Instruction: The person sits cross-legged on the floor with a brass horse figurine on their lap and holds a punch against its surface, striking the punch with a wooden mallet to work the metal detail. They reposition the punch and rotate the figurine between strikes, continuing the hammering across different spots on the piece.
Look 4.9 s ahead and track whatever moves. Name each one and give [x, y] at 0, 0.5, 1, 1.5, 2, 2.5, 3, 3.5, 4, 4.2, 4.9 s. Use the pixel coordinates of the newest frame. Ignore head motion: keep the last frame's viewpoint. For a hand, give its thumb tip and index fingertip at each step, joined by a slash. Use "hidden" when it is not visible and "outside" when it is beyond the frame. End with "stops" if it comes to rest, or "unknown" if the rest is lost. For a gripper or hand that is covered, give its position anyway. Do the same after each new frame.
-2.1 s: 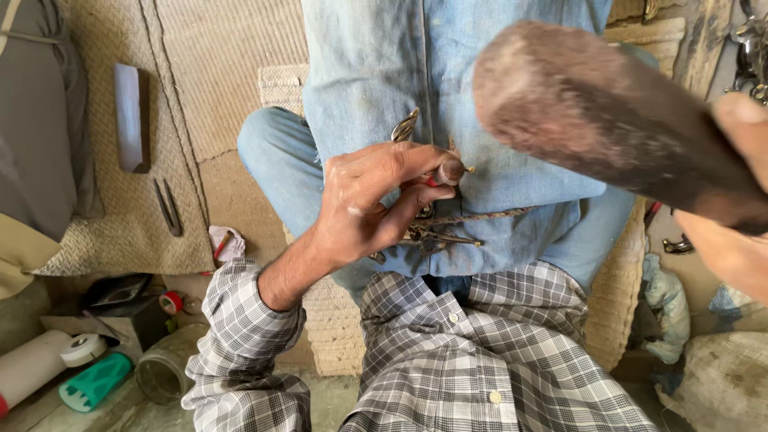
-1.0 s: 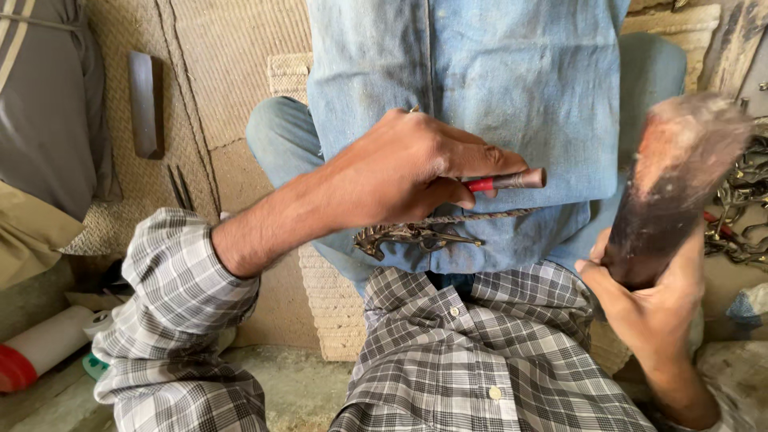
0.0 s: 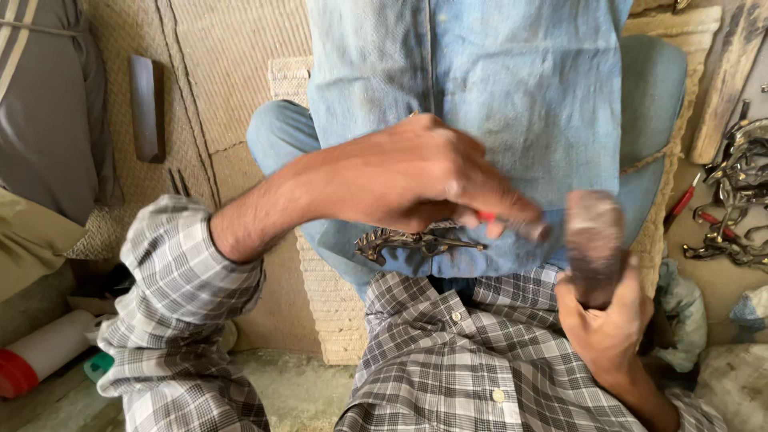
dark wooden mallet: [594, 246] [629, 252] [645, 248] [649, 283] [667, 304] [634, 255] [582, 135] [572, 76] [563, 127] [577, 126] [642, 116]
metal punch with red band: [506, 222] [511, 214] [502, 197] [508, 241] [507, 244] [496, 171] [411, 178] [409, 170] [439, 170] [451, 167] [480, 165]
left hand: [475, 220]/[534, 217] [482, 223]/[548, 205] [476, 220]/[532, 185] [480, 246]/[553, 247] [480, 247]/[553, 252] [464, 175]/[520, 163] [426, 190]/[402, 158] [428, 185]/[404, 147] [444, 188]/[432, 143] [449, 185]/[449, 137] [464, 187]/[493, 135]
right hand: [572, 279]/[624, 261] [575, 277]/[653, 252] [579, 280]/[669, 256] [576, 295]/[678, 287] [581, 285]/[674, 304] [578, 279]/[656, 256] [659, 172]/[629, 144] [652, 138]/[640, 79] [669, 153]/[612, 96] [670, 155]/[628, 121] [634, 225]/[650, 122]

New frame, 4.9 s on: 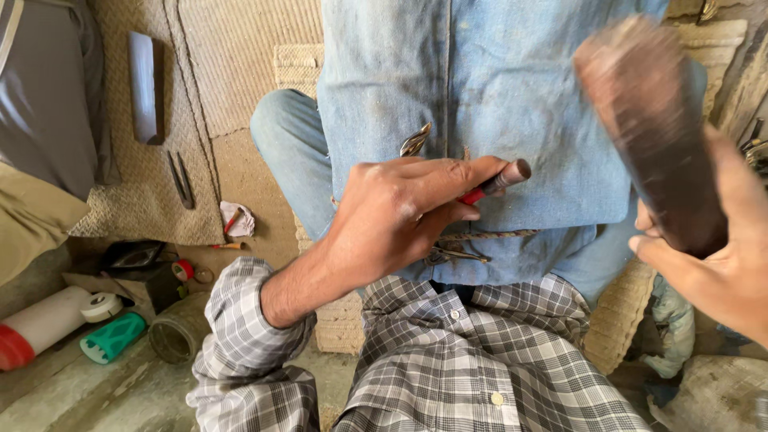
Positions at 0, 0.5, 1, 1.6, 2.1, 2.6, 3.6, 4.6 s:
dark wooden mallet: [658, 138] [617, 207] [717, 280] [636, 253] [594, 142] [541, 126] [531, 176] [553, 171]
metal punch with red band: [492, 185] [507, 208] [508, 238] [459, 203] [401, 191] [402, 197] [400, 225] [415, 225]
left hand: [473, 204]/[508, 158] [479, 233]/[527, 189] [456, 242]/[539, 226] [444, 214]/[483, 188] [423, 208]/[392, 174] [416, 204]/[395, 176] [413, 222]/[374, 213] [426, 218]/[393, 215]
right hand: [638, 245]/[665, 145] [629, 264]/[665, 218] [634, 287]/[671, 272] [609, 272]/[679, 251] [691, 201]/[696, 154] [706, 178]/[591, 142] [648, 218]/[550, 163] [720, 200]/[629, 154]

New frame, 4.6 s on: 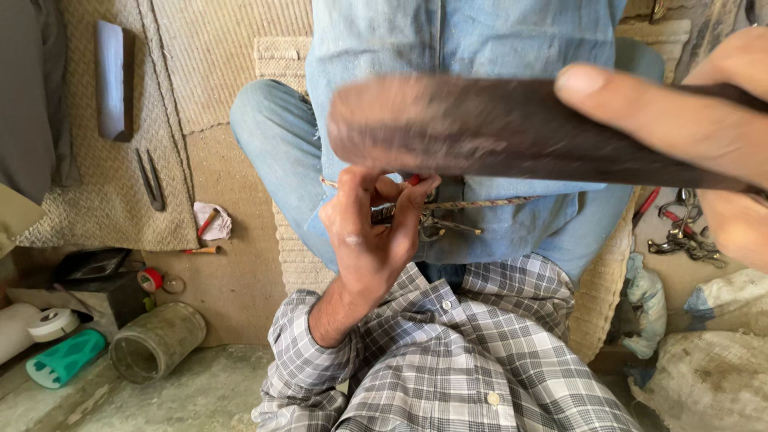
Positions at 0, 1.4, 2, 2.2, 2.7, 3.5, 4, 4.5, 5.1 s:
dark wooden mallet: [540, 130] [596, 166] [679, 185] [690, 222] [602, 203] [559, 151] [619, 90] [528, 184] [490, 191]
metal punch with red band: [413, 180] [484, 175] [497, 198] [502, 208] [445, 162] [426, 182] [403, 191] [349, 189] [286, 186]
thin twisted rope: [480, 203] [480, 203] [480, 203] [480, 203] [480, 203] [480, 203] [480, 203] [472, 203] [462, 204]
left hand: [423, 175]/[391, 168] [461, 192]/[493, 150] [452, 208]/[503, 182] [447, 208]/[515, 185] [452, 175]/[462, 151] [426, 189]/[418, 170] [416, 191]/[400, 188] [399, 215]/[373, 196] [348, 184]/[290, 175]
right hand: [693, 142]/[611, 104] [622, 231]/[656, 158] [613, 237]/[665, 199] [609, 246]/[677, 215] [605, 235]/[662, 208] [650, 200]/[644, 157] [656, 194]/[615, 151] [622, 226]/[559, 198] [589, 207]/[536, 147]

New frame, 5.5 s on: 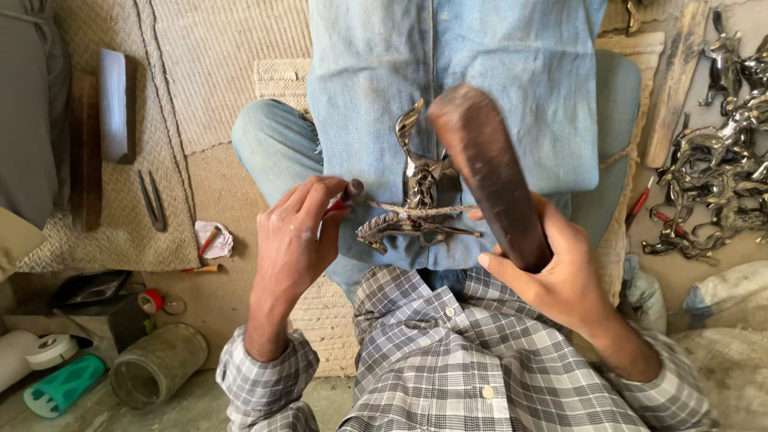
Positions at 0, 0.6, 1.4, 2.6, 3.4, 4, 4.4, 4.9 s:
dark wooden mallet: [494, 178] [514, 192] [672, 176] [574, 157] [558, 174] [531, 158] [543, 104] [566, 155]
metal punch with red band: [346, 197] [356, 164] [423, 194] [440, 205] [422, 186] [425, 185] [423, 165] [458, 181]
brass horse figurine: [419, 192] [419, 194] [432, 226] stops
thin twisted rope: [456, 210] [455, 194] [483, 183] stops
left hand: [338, 207]/[345, 187] [345, 178]/[350, 155] [440, 194]/[422, 173] [438, 205]/[431, 192] [428, 192]/[417, 158] [428, 194]/[427, 162] [430, 185]/[420, 150] [453, 198]/[459, 160]
right hand: [488, 260]/[499, 202] [486, 271]/[504, 216] [593, 222]/[634, 197] [632, 218]/[612, 174] [610, 213]/[609, 145] [615, 196]/[586, 129] [616, 169]/[584, 96] [611, 206]/[605, 131]

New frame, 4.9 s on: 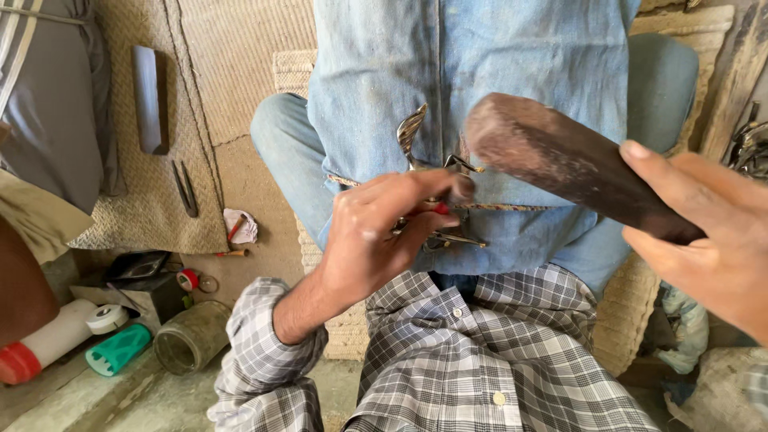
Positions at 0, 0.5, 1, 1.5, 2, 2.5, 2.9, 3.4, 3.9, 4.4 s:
dark wooden mallet: [582, 166] [706, 194] [601, 235] [603, 246] [609, 249] [682, 226] [590, 227] [584, 205] [628, 188] [687, 163]
metal punch with red band: [450, 198] [496, 198] [515, 216] [509, 230] [477, 195] [473, 220] [469, 223] [458, 204] [464, 199] [470, 197]
left hand: [446, 215]/[449, 178] [472, 216]/[511, 173] [485, 236]/[535, 197] [490, 250]/[547, 221] [462, 215]/[499, 184] [423, 220]/[469, 209] [422, 222]/[462, 210] [440, 219]/[457, 188] [449, 216]/[467, 180] [451, 215]/[477, 171]
right hand: [632, 223]/[625, 142] [625, 249]/[680, 206] [581, 284]/[615, 240] [568, 294]/[600, 258] [568, 289]/[620, 251] [621, 269]/[697, 246] [640, 264]/[671, 239] [620, 255]/[629, 205] [632, 243]/[688, 196] [639, 235]/[670, 206]

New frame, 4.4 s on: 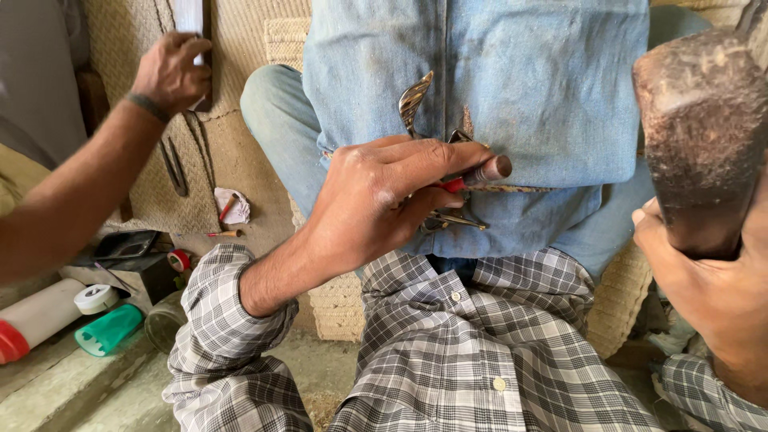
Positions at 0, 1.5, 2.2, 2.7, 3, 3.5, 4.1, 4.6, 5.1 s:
dark wooden mallet: [702, 144] [603, 211] [584, 247] [578, 261] [673, 291] [673, 238] [584, 231] [693, 221] [697, 130]
metal punch with red band: [475, 176] [502, 193] [490, 228] [486, 245] [468, 190] [502, 205] [500, 213] [493, 186] [441, 173]
left hand: [454, 195]/[484, 148] [472, 220]/[521, 174] [458, 238]/[521, 218] [466, 228]/[521, 241] [449, 211]/[493, 174] [453, 208]/[522, 177] [462, 214]/[528, 192] [450, 197]/[501, 158] [433, 191]/[452, 140]
right hand: [646, 219]/[681, 190] [582, 261]/[608, 232] [588, 265]/[632, 261] [583, 268]/[626, 271] [599, 256]/[649, 250] [585, 266]/[669, 243] [584, 269]/[640, 258] [610, 246]/[678, 210] [636, 222]/[653, 208]

